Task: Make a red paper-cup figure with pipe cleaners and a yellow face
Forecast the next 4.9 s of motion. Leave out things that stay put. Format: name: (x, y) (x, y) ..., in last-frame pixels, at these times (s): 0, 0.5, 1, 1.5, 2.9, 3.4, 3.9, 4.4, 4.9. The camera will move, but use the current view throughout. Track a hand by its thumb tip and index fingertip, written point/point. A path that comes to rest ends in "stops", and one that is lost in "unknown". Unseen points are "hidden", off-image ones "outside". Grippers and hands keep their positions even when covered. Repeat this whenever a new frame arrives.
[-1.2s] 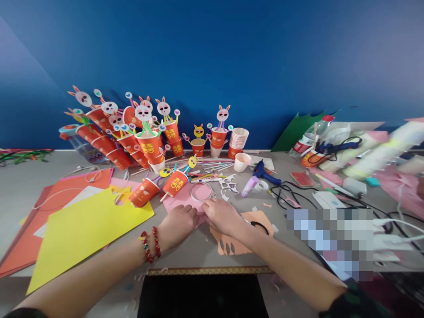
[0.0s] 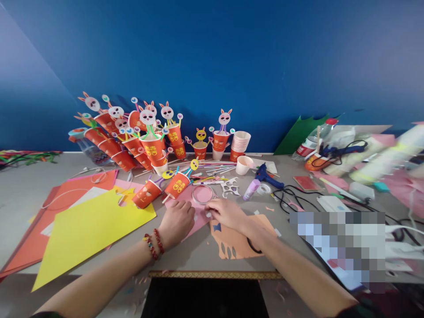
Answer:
white marker with purple tip: (212, 183) (212, 183) (212, 183) hidden (215, 162) (220, 165) (209, 206) (221, 222) (234, 212)
left hand: (194, 215)/(192, 216) (189, 226)/(196, 221) (190, 226)/(194, 224) (188, 222)/(194, 221) (187, 218)/(195, 209) (186, 216)/(195, 207) (190, 214)/(188, 220) (203, 231)/(197, 238) (186, 238)/(183, 244)
right hand: (212, 209)/(206, 212) (210, 215)/(208, 217) (208, 215)/(209, 218) (210, 181)/(207, 182) (214, 161)/(216, 164) (219, 160)/(218, 165) (209, 209)/(203, 208) (199, 216)/(209, 229) (218, 209)/(221, 213)

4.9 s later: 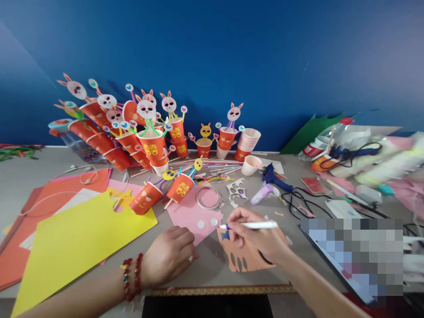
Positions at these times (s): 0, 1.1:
white marker with purple tip: (250, 225) (220, 219)
left hand: (194, 254)/(190, 259) (196, 252)/(205, 233)
right hand: (233, 222)/(235, 225) (208, 219)/(209, 223)

